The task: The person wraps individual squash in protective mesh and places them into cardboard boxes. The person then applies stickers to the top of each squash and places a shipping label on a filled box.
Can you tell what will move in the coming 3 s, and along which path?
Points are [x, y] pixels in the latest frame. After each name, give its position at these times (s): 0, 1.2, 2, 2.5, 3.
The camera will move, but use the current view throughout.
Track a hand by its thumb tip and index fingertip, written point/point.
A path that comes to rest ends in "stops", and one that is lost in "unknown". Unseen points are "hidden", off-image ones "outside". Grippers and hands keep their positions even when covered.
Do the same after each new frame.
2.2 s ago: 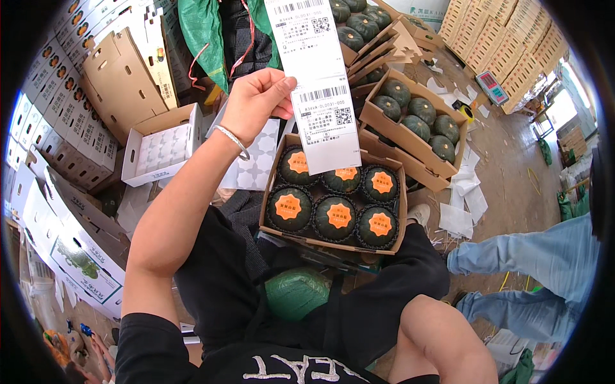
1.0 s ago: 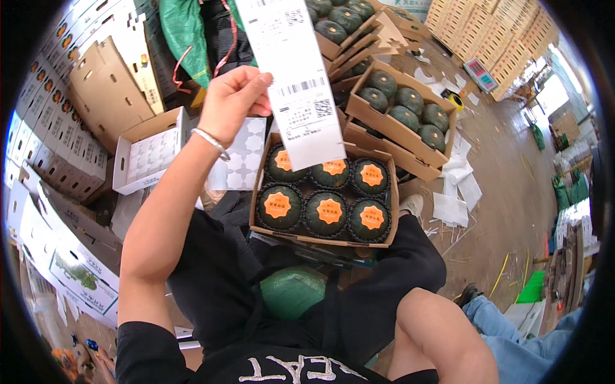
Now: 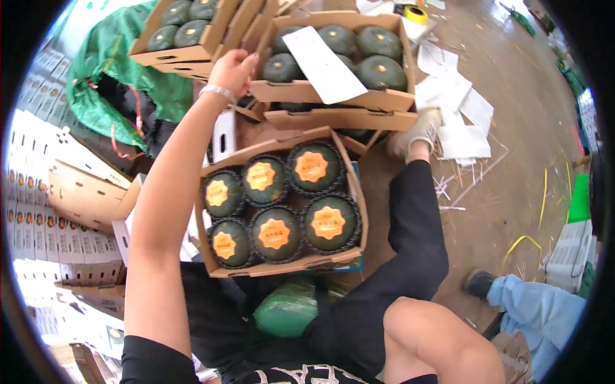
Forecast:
white printed pumpkin box lid: hidden [104, 331] [68, 297] hidden hidden
left hand: [262, 61]/[257, 63] [123, 312]/[123, 318] unknown
right hand: [467, 342]/[468, 337] [255, 279]/[259, 282] [215, 225]/[216, 210] [38, 298]/[23, 223] unknown

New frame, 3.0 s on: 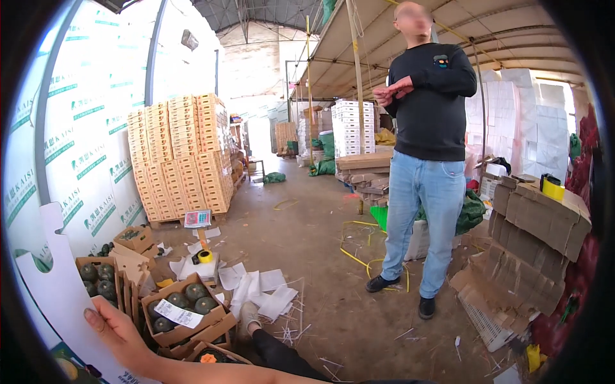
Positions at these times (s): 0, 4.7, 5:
white printed pumpkin box lid: [67, 307] hidden outside
right hand: [87, 321]/[82, 322] outside outside/[154, 371]

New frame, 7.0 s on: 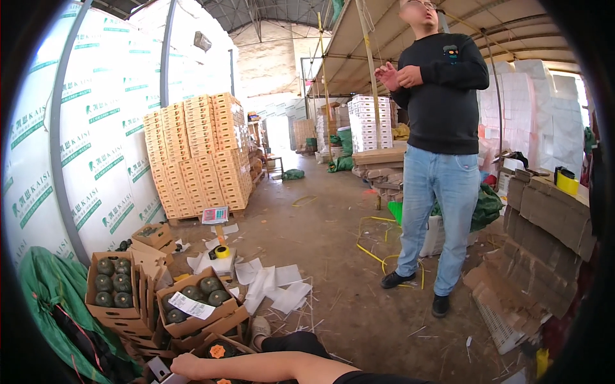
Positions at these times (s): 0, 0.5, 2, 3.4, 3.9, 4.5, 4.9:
white printed pumpkin box lid: [171, 378] [156, 330] [210, 383] [214, 377] [226, 383] [221, 382] [223, 379]
left hand: outside outside/[140, 383] outside outside/[170, 379] outside stops
right hand: [189, 375]/[185, 372] [174, 259]/[169, 249] [245, 344]/[241, 343] [233, 347]/[225, 329] [245, 351]/[252, 347] [230, 378]/[221, 358] [242, 367]/[235, 349]

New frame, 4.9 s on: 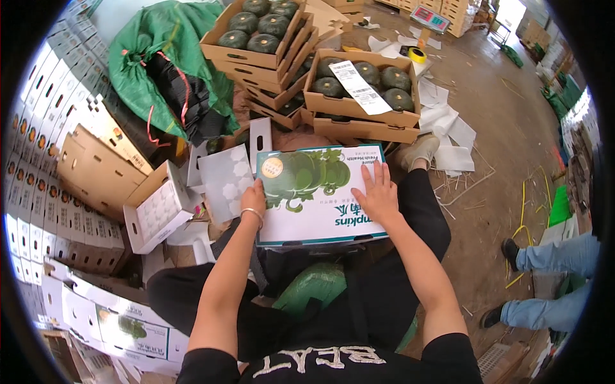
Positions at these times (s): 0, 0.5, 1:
left hand: [257, 181]/[255, 194] [292, 114]/[289, 123] [297, 102]/[306, 112]
right hand: [352, 194]/[363, 169] [418, 113]/[417, 115] [405, 103]/[402, 96]

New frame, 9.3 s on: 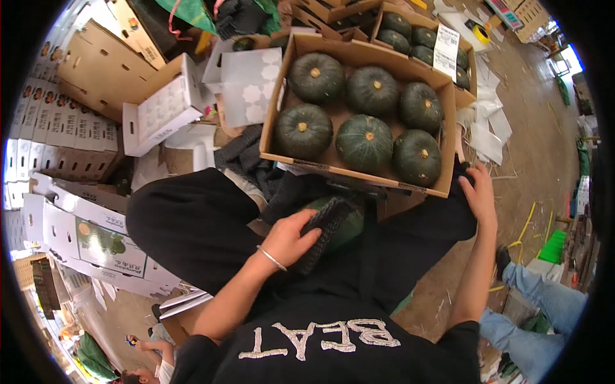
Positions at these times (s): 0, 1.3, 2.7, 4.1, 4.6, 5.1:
dark green squash: [303, 132] [303, 132] [291, 256] [298, 121] stops
black mesh sleeve: [322, 230] [305, 244] [287, 260] [282, 124] [302, 125] [302, 125]
black mesh sleeve: hidden hidden hidden [293, 186] [305, 240] [320, 212]
left hand: [318, 233]/[319, 213] [285, 218]/[303, 184] [280, 247]/[303, 245] [301, 204]/[285, 182] [317, 222]/[316, 206] [290, 210]/[290, 176]
right hand: [465, 178]/[471, 174] [328, 243]/[330, 223] [320, 229]/[316, 199] [287, 146]/[286, 102] [329, 218]/[329, 196] [325, 214]/[332, 204]

